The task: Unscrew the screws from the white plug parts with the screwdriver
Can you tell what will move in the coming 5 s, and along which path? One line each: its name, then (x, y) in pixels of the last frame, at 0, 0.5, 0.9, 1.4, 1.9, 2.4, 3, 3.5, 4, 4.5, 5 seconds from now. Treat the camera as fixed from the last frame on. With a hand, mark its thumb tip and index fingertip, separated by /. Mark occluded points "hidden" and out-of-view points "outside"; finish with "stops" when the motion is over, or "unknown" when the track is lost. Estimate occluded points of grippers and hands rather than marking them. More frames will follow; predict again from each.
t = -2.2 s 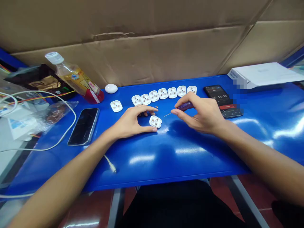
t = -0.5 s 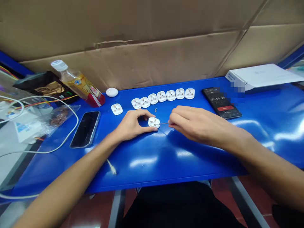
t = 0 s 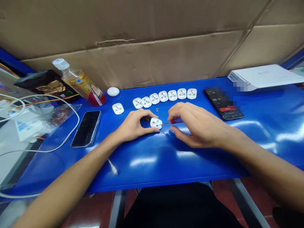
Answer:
red-handled screwdriver: (175, 122) (175, 120) (174, 121) (175, 120) (174, 120) (174, 119) (175, 119) (176, 117) (174, 108) (178, 113) (173, 118)
left hand: (160, 130)/(158, 120) (161, 130)/(158, 120) (161, 131)/(158, 120) (161, 131)/(158, 120) (161, 131)/(158, 120) (161, 131)/(159, 120) (160, 132)/(160, 118) (160, 132)/(160, 115) (161, 125)/(162, 113) (160, 134)/(158, 117) (161, 133)/(161, 121)
right hand: (171, 127)/(167, 121) (171, 122)/(169, 116) (172, 121)/(171, 114) (173, 120)/(170, 112) (174, 126)/(169, 123) (173, 124)/(170, 119) (178, 122)/(171, 122) (178, 118)/(171, 117) (174, 111)/(168, 107) (179, 111)/(176, 110) (173, 118)/(170, 118)

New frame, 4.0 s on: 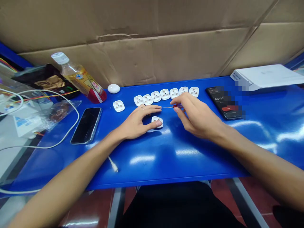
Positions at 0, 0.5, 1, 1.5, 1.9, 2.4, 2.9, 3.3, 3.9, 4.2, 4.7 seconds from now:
red-handled screwdriver: (177, 106) (181, 111) (176, 117) (176, 117) (177, 115) (175, 120) stops
left hand: (163, 124)/(164, 111) (162, 132)/(160, 115) (162, 132)/(163, 119) (163, 131)/(164, 120) (164, 132)/(166, 120) stops
right hand: (177, 110)/(171, 105) (183, 109)/(179, 108) (176, 117)/(173, 116) (170, 117)/(182, 118) (173, 121)/(176, 116) (174, 121)/(172, 117) (176, 121)/(170, 119) (177, 123)/(168, 119) (175, 120)/(172, 115) (175, 120)/(172, 115) (177, 121)/(172, 119)

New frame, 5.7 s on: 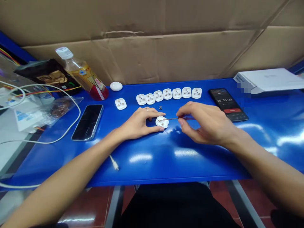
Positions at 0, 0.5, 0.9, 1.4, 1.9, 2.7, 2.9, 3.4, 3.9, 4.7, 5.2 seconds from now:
red-handled screwdriver: (180, 118) (178, 119) (178, 118) (178, 120) (184, 106) (188, 100) (186, 101) (185, 104) stops
white plug part: (162, 122) (162, 122) (162, 123) (162, 123) (162, 123) (162, 123) (163, 124) (127, 100) (132, 101) stops
white plug part: (141, 99) (141, 99) (141, 99) (141, 99) (141, 99) (141, 99) (141, 99) (141, 99) (141, 99) (143, 100) (149, 106)
left hand: (165, 130)/(169, 116) (165, 130)/(168, 116) (164, 130)/(167, 116) (164, 131)/(167, 117) (164, 122)/(165, 112) (162, 117)/(158, 106) (165, 124)/(160, 122) (130, 94)/(128, 93) (136, 96)/(135, 91) (145, 102)/(144, 97) (150, 103)/(148, 100)
right hand: (181, 120)/(176, 118) (180, 124)/(175, 123) (180, 121)/(174, 116) (178, 122)/(174, 120) (184, 109)/(182, 104) (187, 103)/(185, 97) (187, 103)/(185, 98) (186, 105)/(183, 100) stops

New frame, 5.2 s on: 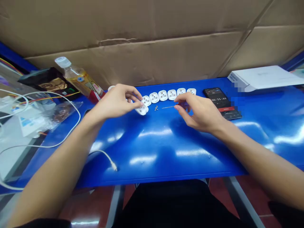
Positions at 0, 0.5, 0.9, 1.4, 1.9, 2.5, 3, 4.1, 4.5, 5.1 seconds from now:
red-handled screwdriver: (178, 106) (176, 118) stops
white plug part: (142, 109) (157, 122) stops
left hand: (145, 106)/(143, 103) (158, 130)/(160, 113) (158, 130)/(160, 117) stops
right hand: (177, 108)/(175, 102) (177, 119)/(173, 119) (176, 119)/(173, 120) (171, 115)/(180, 117) (171, 119)/(171, 116) (174, 119)/(167, 112) (168, 120)/(169, 115) (176, 119)/(169, 115) (176, 120)/(170, 116) (175, 118)/(172, 115)

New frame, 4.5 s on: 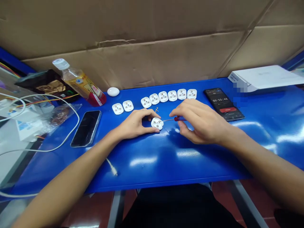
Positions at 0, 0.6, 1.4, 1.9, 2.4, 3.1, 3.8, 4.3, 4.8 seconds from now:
red-handled screwdriver: (177, 118) (178, 120) (180, 117) (181, 120) (175, 110) (178, 114) (175, 119) (175, 119) (174, 124)
left hand: (162, 132)/(161, 119) (161, 132)/(161, 119) (161, 132)/(161, 120) (161, 133)/(163, 119) (156, 113)/(162, 114) (159, 125)/(159, 111) (160, 131)/(161, 121) (160, 131)/(161, 121) (162, 133)/(161, 123)
right hand: (178, 122)/(172, 118) (176, 120)/(174, 117) (180, 119)/(175, 118) (181, 120)/(175, 118) (174, 114)/(171, 111) (179, 114)/(178, 115) (174, 120)/(174, 120) (174, 120)/(174, 120) (174, 126)/(175, 127)

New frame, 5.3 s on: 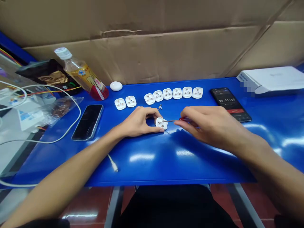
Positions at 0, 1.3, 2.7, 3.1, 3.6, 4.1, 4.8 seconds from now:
red-handled screwdriver: (180, 120) (182, 119) (180, 121) (180, 120) (176, 119) (182, 117) (182, 107)
left hand: (166, 132)/(164, 122) (166, 131)/(164, 122) (166, 131)/(164, 122) (166, 132)/(164, 122) (166, 132)/(164, 121) (166, 131)/(164, 122) (164, 120)/(163, 113)
right hand: (179, 123)/(184, 125) (179, 119)/(178, 115) (183, 121)/(177, 120) (183, 121)/(175, 120) (174, 124)/(173, 121) (179, 118)/(181, 121) (182, 107)/(182, 110)

